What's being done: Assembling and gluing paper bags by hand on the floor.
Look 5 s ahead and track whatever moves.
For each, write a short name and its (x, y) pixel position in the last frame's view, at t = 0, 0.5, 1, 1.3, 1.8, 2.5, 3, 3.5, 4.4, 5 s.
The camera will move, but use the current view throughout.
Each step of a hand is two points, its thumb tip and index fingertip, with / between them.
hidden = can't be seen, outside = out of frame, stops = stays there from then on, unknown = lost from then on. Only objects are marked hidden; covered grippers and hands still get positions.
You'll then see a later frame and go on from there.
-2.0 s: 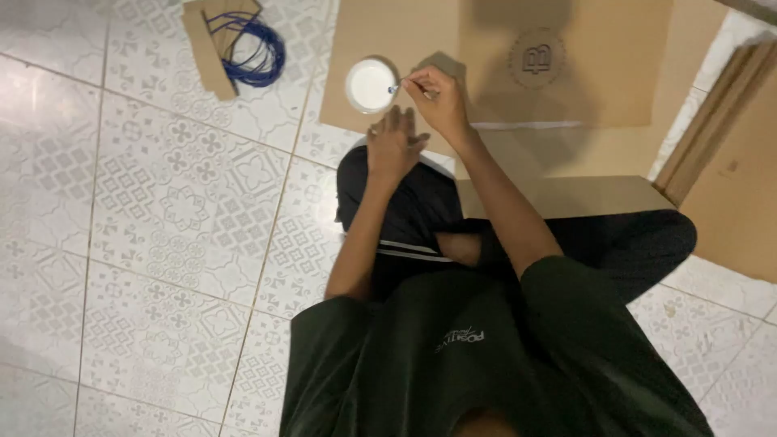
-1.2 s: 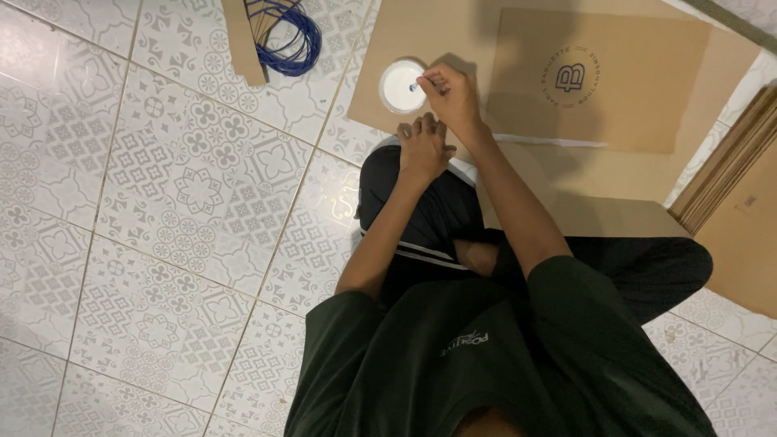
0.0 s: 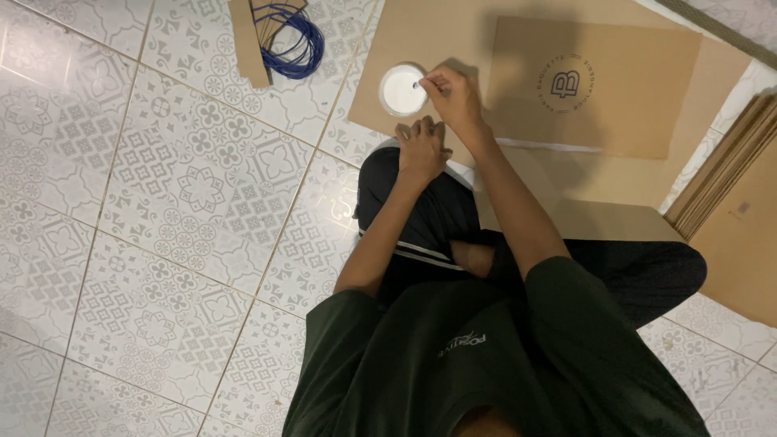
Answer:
small glue brush: (429, 81) (431, 80) (434, 76) (497, 80) (662, 147) (636, 155) (632, 153) (621, 153) stops
left hand: (447, 152)/(438, 128) (446, 151)/(437, 130) (447, 152)/(440, 130) (465, 148)/(461, 112) (575, 175)/(588, 136) stops
right hand: (420, 81)/(424, 80) (424, 79)/(429, 77) (433, 70)/(438, 64) (518, 67)/(519, 69) (676, 139)/(678, 145) (634, 147)/(635, 149) (629, 149)/(631, 150) (620, 149)/(621, 150) stops

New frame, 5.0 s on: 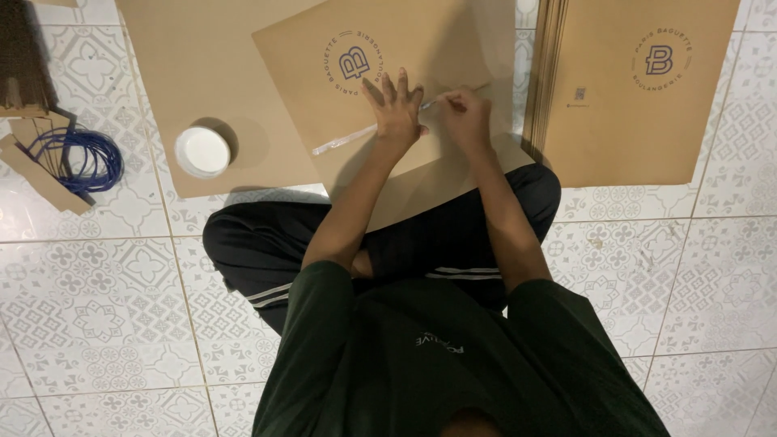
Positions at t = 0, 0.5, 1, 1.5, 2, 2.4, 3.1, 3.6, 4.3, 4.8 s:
small glue brush: (442, 98) (456, 93) (477, 86) (486, 80) (484, 83) (494, 80) (486, 81) (505, 47) (457, 97) (460, 94)
brown paper bag with logo: (391, 86) (390, 86) (389, 86) (390, 87) (391, 86) (390, 86) (390, 86) (360, 70) stops
left hand: (428, 133)/(417, 89) (427, 133)/(418, 88) (426, 131)/(416, 90) (427, 132)/(416, 90) (427, 131)/(417, 88) (427, 132)/(417, 87) (427, 132)/(417, 88) (387, 127)/(391, 80) stops
right hand: (438, 97)/(439, 99) (448, 93)/(448, 96) (478, 82)/(479, 88) (496, 70)/(497, 74) (494, 77)/(494, 82) (506, 74)/(506, 79) (498, 72)/(501, 77) (502, 63)/(500, 54) (475, 97)/(462, 108) (474, 91)/(458, 92)

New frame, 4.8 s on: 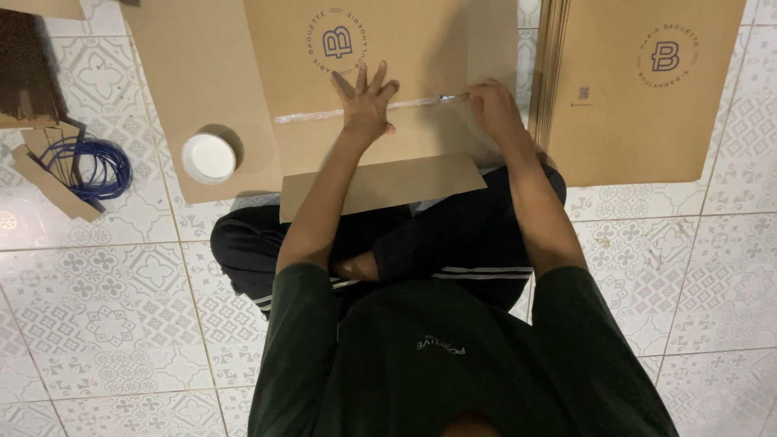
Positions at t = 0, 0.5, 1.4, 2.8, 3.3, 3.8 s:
small glue brush: (461, 96) (459, 96) (468, 95) (481, 85) (490, 82) (474, 89)
left hand: (391, 130)/(395, 86) (394, 129)/(396, 84) (394, 130)/(396, 83) (410, 135)/(402, 91) stops
right hand: (476, 92)/(460, 94) (472, 99)/(467, 101) (486, 98)/(482, 103) (484, 79)/(482, 77) (495, 78)/(492, 72) (473, 85)/(476, 79)

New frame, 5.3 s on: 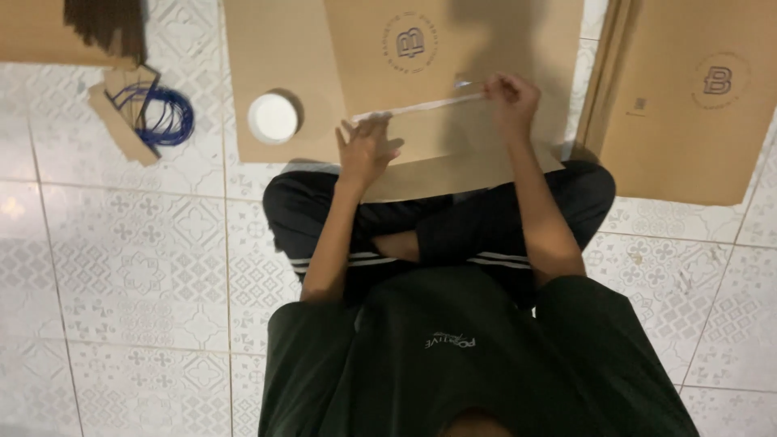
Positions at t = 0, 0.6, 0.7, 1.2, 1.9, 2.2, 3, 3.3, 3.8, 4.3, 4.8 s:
small glue brush: (477, 83) (293, 118) (285, 110) stops
brown paper bag with logo: (432, 75) (420, 79) (422, 79) (437, 60) (430, 65) (424, 63) (437, 72) (412, 79) (411, 76) (433, 129) (433, 127)
left hand: (397, 153)/(388, 115) (382, 220)/(367, 174) (387, 222)/(379, 184) (355, 106)/(358, 93) (425, 156)/(419, 160) (435, 148)/(441, 160) (373, 115)/(376, 120) (342, 111)/(340, 109) (330, 112)/(334, 113) (356, 117)/(338, 90) (402, 104)/(399, 71)
right hand: (491, 75)/(490, 76) (289, 121)/(298, 95) (316, 107)/(323, 89) (439, 120)/(436, 91) (501, 66)/(540, 34) (493, 72)/(521, 57) (492, 152)/(494, 150) (506, 160)/(503, 144) (482, 104)/(493, 96) (492, 131)/(518, 79) (450, 91)/(464, 56)

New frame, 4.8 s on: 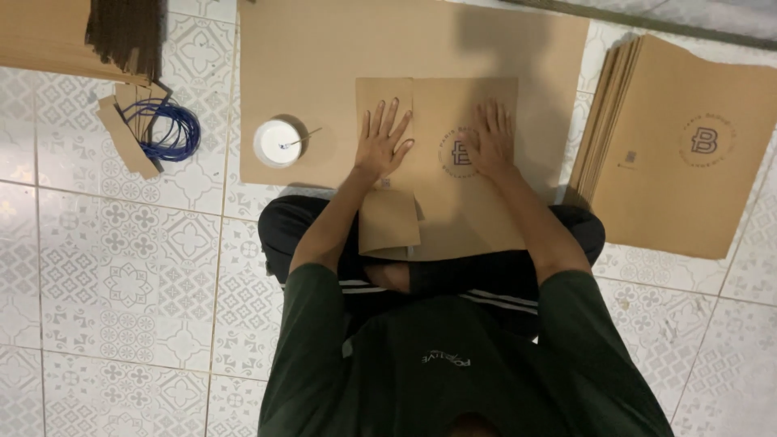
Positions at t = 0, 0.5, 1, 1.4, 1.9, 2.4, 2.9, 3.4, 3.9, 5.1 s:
left hand: (413, 142)/(412, 111) (374, 127)/(365, 99) (376, 139)/(364, 103) (373, 140)/(361, 104) (364, 136)/(354, 113) (370, 163)/(351, 111) (370, 173)/(353, 111) (368, 170)/(352, 113) (373, 128)/(376, 114) (396, 179)/(394, 108)
right hand: (460, 134)/(475, 102) (493, 112)/(511, 89) (503, 151)/(506, 137) (485, 185)/(499, 182) (392, 135)/(397, 99) (361, 153)/(362, 70) (356, 163)/(357, 71) (363, 117)/(361, 72) (365, 67)/(367, 56) (396, 105)/(408, 59)

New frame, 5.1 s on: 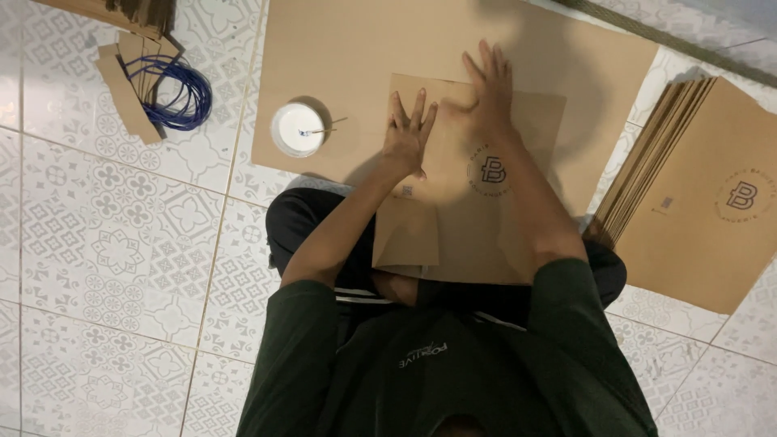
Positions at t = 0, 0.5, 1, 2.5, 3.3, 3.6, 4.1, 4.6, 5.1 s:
brown paper bag with logo: (467, 177) (465, 177) (466, 177) (475, 84) (485, 84) (484, 84) (490, 83) (479, 69) (483, 51)
left hand: (424, 179)/(436, 104) (423, 180)/(434, 105) (424, 180)/(435, 104) (382, 76)/(391, 74) (407, 77)/(408, 42) (417, 96)/(406, 46) (471, 123)/(480, 68) (558, 105)/(572, 60) (575, 105)/(586, 34)
right hand: (440, 101)/(463, 52) (447, 79)/(457, 73) (428, 173)/(454, 91) (426, 76)/(407, 67) (389, 164)/(380, 152) (382, 196)/(377, 177) (505, 147)/(497, 116) (566, 102)/(557, 81) (549, 167)/(542, 161)

